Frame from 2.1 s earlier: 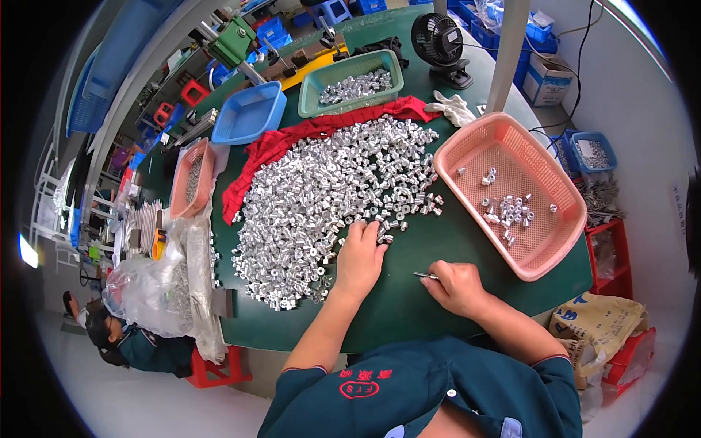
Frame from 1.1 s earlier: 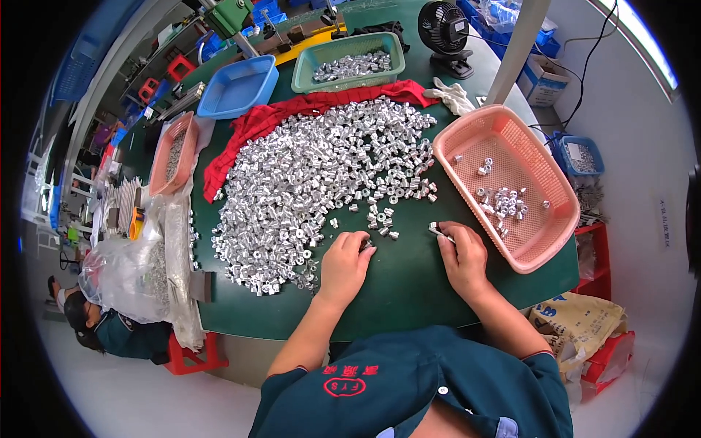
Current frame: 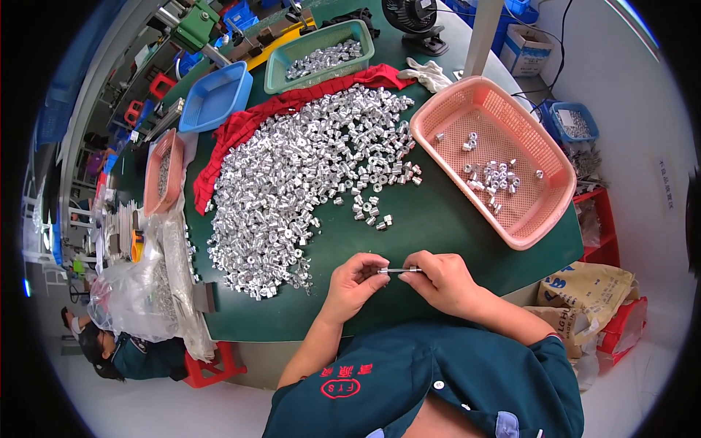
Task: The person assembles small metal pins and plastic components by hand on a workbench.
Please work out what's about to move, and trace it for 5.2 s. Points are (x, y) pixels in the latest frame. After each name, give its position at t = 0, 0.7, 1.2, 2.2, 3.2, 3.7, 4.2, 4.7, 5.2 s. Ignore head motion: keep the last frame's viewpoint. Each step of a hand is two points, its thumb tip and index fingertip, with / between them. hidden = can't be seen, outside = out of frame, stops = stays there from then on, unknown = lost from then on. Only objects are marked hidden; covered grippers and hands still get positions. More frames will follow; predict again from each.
thin metal pin: (401, 270) (394, 273) (416, 260) (408, 268) (409, 265) (424, 264) stops
few small silver bushings: (377, 270) (385, 273) (385, 272) (385, 271) (397, 266) hidden hidden hidden hidden
left hand: (385, 278)/(384, 262) (400, 281)/(397, 266) (381, 246)/(376, 231) (395, 276)/(393, 261) (395, 263)/(397, 258) (452, 191)/(454, 186) (374, 200)/(373, 193) (384, 242)/(374, 238) (386, 242)/(378, 231)
right hand: (404, 278)/(414, 268) (401, 273)/(409, 273) (424, 259)/(427, 261) (414, 272)/(423, 266) (417, 261)/(423, 269) (425, 267)/(436, 265) stops

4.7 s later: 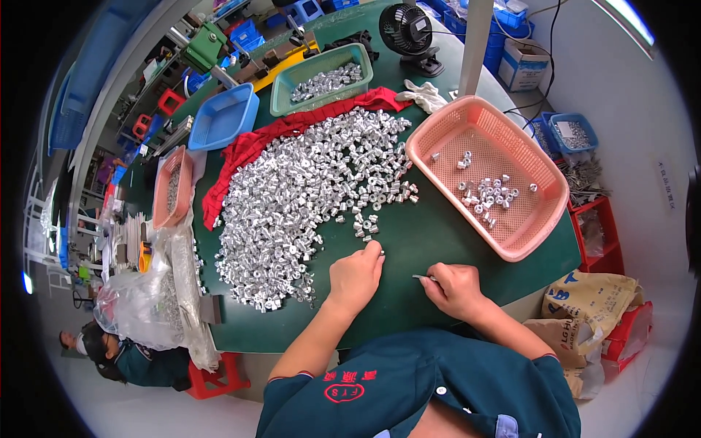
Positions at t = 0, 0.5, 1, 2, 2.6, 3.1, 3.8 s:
thin metal pin: (424, 277) (426, 277) (408, 271) (398, 285) (354, 299) (343, 297) (355, 299)
few small silver bushings: (381, 253) (384, 251) (385, 267) (383, 285) (348, 297) (334, 295) (353, 298)
left hand: (384, 258)/(375, 253) (387, 257)/(378, 247) (378, 263)/(386, 258) (384, 286)/(391, 280) (342, 290)/(356, 298) (330, 294)/(344, 297) (345, 291)/(357, 302)
right hand: (424, 279)/(435, 278) (426, 278)/(436, 276) (410, 276)/(419, 271) (403, 288)/(411, 284) (357, 304)/(365, 298) (345, 303)/(353, 296) (354, 302)/(365, 298)

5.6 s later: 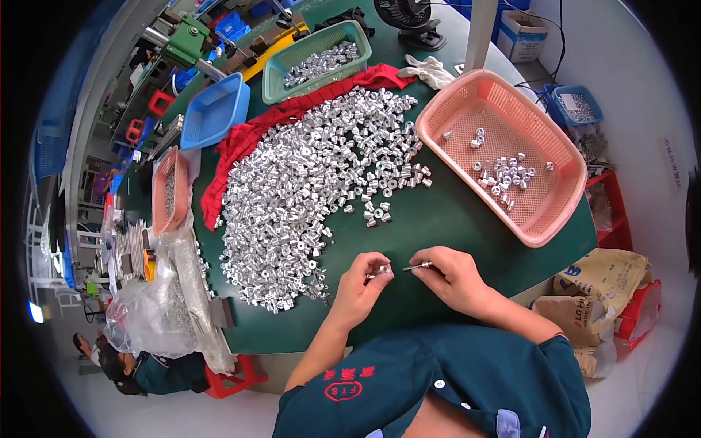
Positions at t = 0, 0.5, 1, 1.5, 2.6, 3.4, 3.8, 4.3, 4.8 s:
thin metal pin: (416, 266) (405, 281) (405, 284) (398, 290) (430, 262) (429, 264) (411, 277) (412, 280) (404, 288)
few small silver bushings: (379, 272) (383, 287) (382, 290) (388, 292) hidden hidden hidden hidden hidden
few small silver bushings: hidden hidden hidden hidden hidden (378, 253) (393, 277) (395, 281) (399, 288)
left hand: (389, 274)/(384, 263) (396, 292)/(388, 278) (397, 293)/(389, 279) (412, 292)/(404, 280) (381, 197)/(383, 185) (384, 260)/(381, 244) (397, 286)/(395, 269) (398, 288)/(396, 273) (410, 292)/(406, 278)
right hand: (417, 270)/(418, 261) (410, 287)/(411, 277) (410, 288)/(412, 282) (407, 282)/(415, 288) (430, 268)/(441, 264) (429, 269)/(440, 265) (415, 282)/(424, 275) (414, 288)/(425, 279) (412, 288)/(423, 283)

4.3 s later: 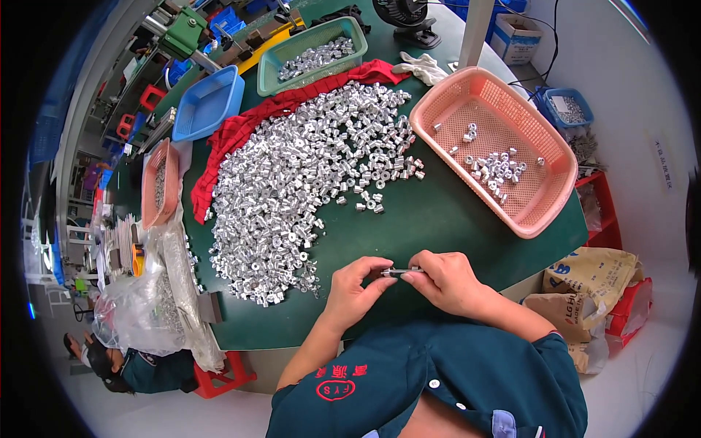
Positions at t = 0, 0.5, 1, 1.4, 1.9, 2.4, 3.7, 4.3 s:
thin metal pin: (404, 270) (397, 279) (418, 254) (415, 256) (401, 259) (401, 265) (409, 268) hidden
few small silver bushings: (387, 272) (391, 279) (372, 255) (358, 237) (385, 262) (388, 270) (397, 272) (504, 177)
left hand: (391, 279)/(388, 264) (402, 283)/(398, 269) (364, 224)/(359, 209) (363, 233)/(357, 225) (375, 249)/(386, 253) (387, 256)/(393, 259) (393, 257)/(399, 274) (499, 183)/(495, 169)
right hand: (406, 278)/(418, 269) (405, 278)/(416, 274) (427, 250)/(430, 257) (423, 254)/(428, 257) (408, 262)/(417, 259) (409, 267)/(418, 262) (412, 272)/(422, 267) (430, 254)/(436, 251)

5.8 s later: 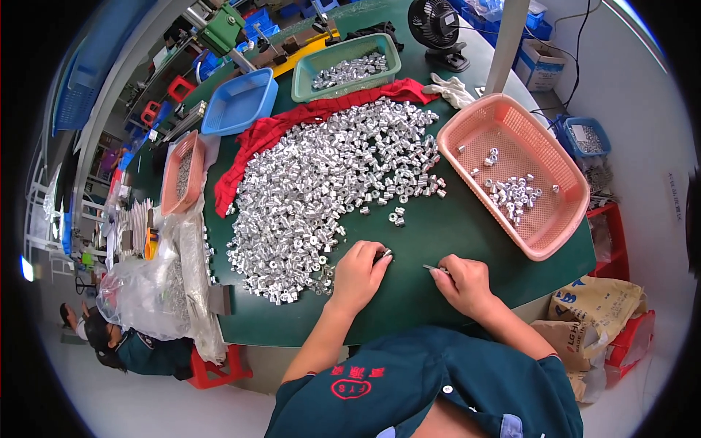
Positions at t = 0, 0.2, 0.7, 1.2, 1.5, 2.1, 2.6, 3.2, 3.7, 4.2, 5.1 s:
thin metal pin: (434, 267) (416, 271) (419, 276) (420, 278) (423, 281) (425, 279) (440, 262) (437, 267) (420, 271) (417, 275) (437, 262)
few small silver bushings: (384, 253) (402, 269) (406, 277) (406, 279) (404, 280) (407, 276) (402, 272) (398, 270) (395, 268) (400, 274) (378, 231)
left hand: (387, 258)/(382, 251) (397, 275)/(396, 265) (408, 283)/(411, 268) (408, 287)/(410, 272) (405, 284)/(410, 274) (410, 279)/(413, 276) (399, 269)/(403, 267) (387, 229)/(386, 218) (391, 259)/(398, 259) (401, 269)/(406, 268) (395, 230)/(389, 223)
right hand: (434, 271)/(443, 269) (426, 270)/(432, 270) (426, 278)/(435, 276) (427, 280)/(435, 278) (425, 288)/(436, 279) (426, 286)/(437, 279) (445, 261)/(446, 270) (445, 265)/(449, 268) (430, 268)/(436, 270) (421, 276)/(431, 274) (446, 257)/(448, 268)

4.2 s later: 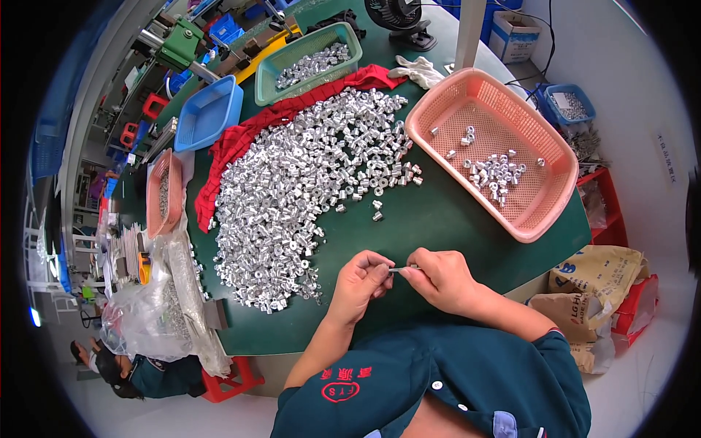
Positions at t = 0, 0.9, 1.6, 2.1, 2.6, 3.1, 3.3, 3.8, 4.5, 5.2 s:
thin metal pin: (401, 269) (422, 253) (405, 267) (406, 272) (407, 276) (407, 272) (401, 273) (398, 280) (389, 281) (424, 275)
few small silver bushings: (384, 270) (358, 227) (379, 271) (381, 276) (383, 278) (383, 276) (387, 275) (381, 291) (381, 284) (402, 241)
left hand: (384, 265)/(389, 263) (375, 224)/(368, 218) (391, 274)/(391, 260) (395, 280)/(395, 264) (391, 279)/(392, 268) (392, 276)/(395, 265) (394, 275)/(391, 268) (381, 268)/(390, 284) (393, 284)/(394, 279) (405, 231)/(411, 223)
right hand: (405, 271)/(416, 267) (430, 247)/(434, 258) (416, 263)/(424, 265) (414, 273)/(423, 271) (410, 281)/(421, 273) (409, 278)/(418, 273) (409, 271)/(417, 271) (404, 287)/(411, 278) (397, 280)/(405, 285) (427, 275)/(435, 272)

